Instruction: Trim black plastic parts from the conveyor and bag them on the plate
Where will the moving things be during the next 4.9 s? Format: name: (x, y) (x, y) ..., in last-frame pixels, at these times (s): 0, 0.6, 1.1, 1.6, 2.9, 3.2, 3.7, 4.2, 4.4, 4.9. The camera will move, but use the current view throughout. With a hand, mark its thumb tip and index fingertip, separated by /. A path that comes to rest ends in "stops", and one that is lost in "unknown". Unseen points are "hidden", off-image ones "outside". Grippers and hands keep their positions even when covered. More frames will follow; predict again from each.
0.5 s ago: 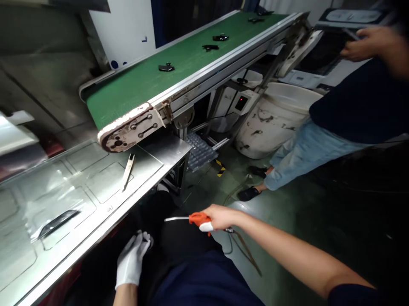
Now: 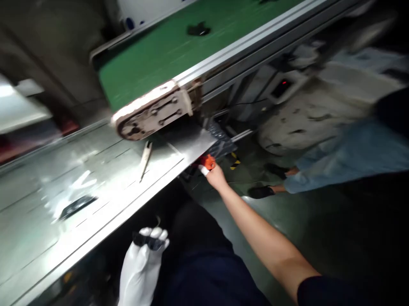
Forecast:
beige utility knife: (146, 161) (146, 161) (146, 161) (146, 161) (143, 160) (87, 176) (74, 190) (123, 159) (128, 161) (138, 162)
black plastic part: (148, 241) (93, 260) (80, 241) (75, 238) (78, 189) (76, 190) (74, 193) (79, 187) stops
black plastic part: (78, 207) (78, 207) (78, 207) (78, 207) (78, 207) (78, 207) (78, 207) (84, 199) (85, 202) (60, 293)
left hand: (146, 241)/(146, 231) (83, 262)/(84, 243) (10, 252)/(45, 221) outside/(16, 233) unknown
right hand: (201, 166)/(202, 162) (94, 263)/(84, 265) (41, 242)/(34, 244) (84, 230)/(73, 235) (151, 159)/(138, 159) (100, 173)/(92, 170) (93, 177)/(77, 186) (150, 163)/(129, 156) (149, 167)/(128, 158) outside/(58, 289)

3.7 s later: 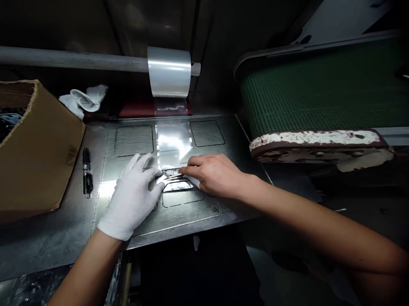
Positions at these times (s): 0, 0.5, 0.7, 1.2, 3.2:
beige utility knife: (179, 174) (223, 168) (227, 173) (236, 180) (236, 180)
black plastic part: (169, 173) (176, 169) (176, 169) (176, 169) (181, 172)
black plastic part: (177, 185) (182, 187) (181, 190) (155, 273) hidden
left hand: (163, 179)/(164, 179) (179, 192)/(183, 189) (177, 194)/(182, 196) (144, 282)/(143, 273) (180, 184)/(182, 191)
right hand: (203, 175)/(183, 173) (251, 190)/(232, 169) (246, 192)/(231, 171) (163, 297)/(164, 274) (203, 236)/(196, 232)

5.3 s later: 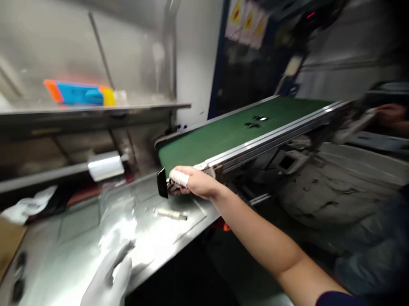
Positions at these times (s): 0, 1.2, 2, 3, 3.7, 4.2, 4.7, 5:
black plastic part: (163, 183) outside outside outside outside outside outside outside
left hand: (129, 255)/(134, 242) outside/(136, 296) outside/(133, 296) outside/(139, 301) outside outside unknown
right hand: (172, 173)/(174, 180) (137, 300)/outside (136, 299)/outside (140, 290)/outside outside outside outside outside

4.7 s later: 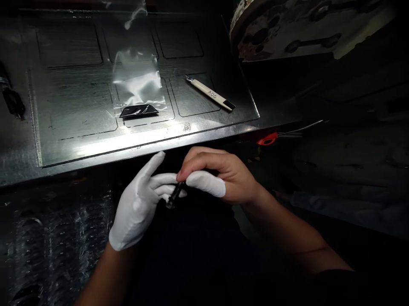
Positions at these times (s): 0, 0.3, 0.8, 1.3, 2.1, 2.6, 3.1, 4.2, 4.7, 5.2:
beige utility knife: (210, 93) (210, 93) (210, 93) (210, 93) (210, 93) (210, 93) (196, 85) (168, 180) stops
black plastic part: (175, 194) (154, 182) (163, 185) (166, 188) outside (45, 211) (85, 200) (146, 200) (153, 193) (150, 189)
right hand: (187, 182)/(178, 185) (172, 190)/(162, 188) (179, 184)/(174, 185) (177, 182)/(176, 183) (71, 179)/(40, 189) outside (211, 91)/(196, 77) (187, 219)/(159, 187) (190, 198)/(166, 175) (177, 201)/(168, 177)

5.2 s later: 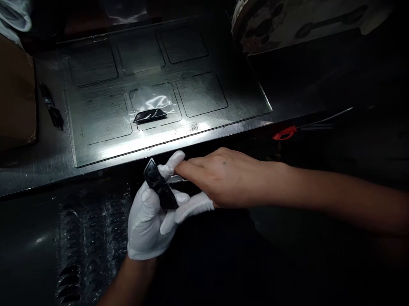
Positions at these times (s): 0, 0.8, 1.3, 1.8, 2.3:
beige utility knife: (179, 177) (191, 153) (184, 161) (219, 136) (184, 168)
black plastic part: (160, 184) (172, 180) (175, 180) (182, 191) (142, 179)
left hand: (145, 186)/(171, 164) (168, 181)/(179, 167) (180, 182)/(185, 171) (178, 181)/(193, 192) (141, 177)/(142, 167)
right hand: (186, 196)/(177, 174) (213, 156)/(181, 145) (207, 155)/(186, 152) (211, 157)/(207, 170) (211, 166)/(189, 163)

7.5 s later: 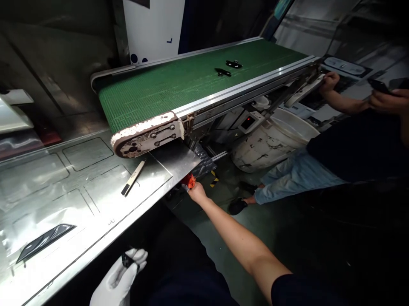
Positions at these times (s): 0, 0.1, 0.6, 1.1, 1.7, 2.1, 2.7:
beige utility knife: (133, 178) (133, 178) (133, 178) (133, 178) (128, 182) (133, 182) (119, 173)
black plastic part: (130, 261) (122, 262) (65, 302) (25, 226) (38, 222) stops
left hand: (136, 256)/(133, 249) (124, 261)/(127, 250) (80, 296)/(78, 272) outside/(61, 287) outside outside unknown
right hand: (184, 183)/(187, 182) (175, 192)/(177, 193) outside/(81, 305) (67, 208)/(57, 211) (138, 176)/(121, 177) (139, 176)/(129, 172) (124, 180)/(119, 180)

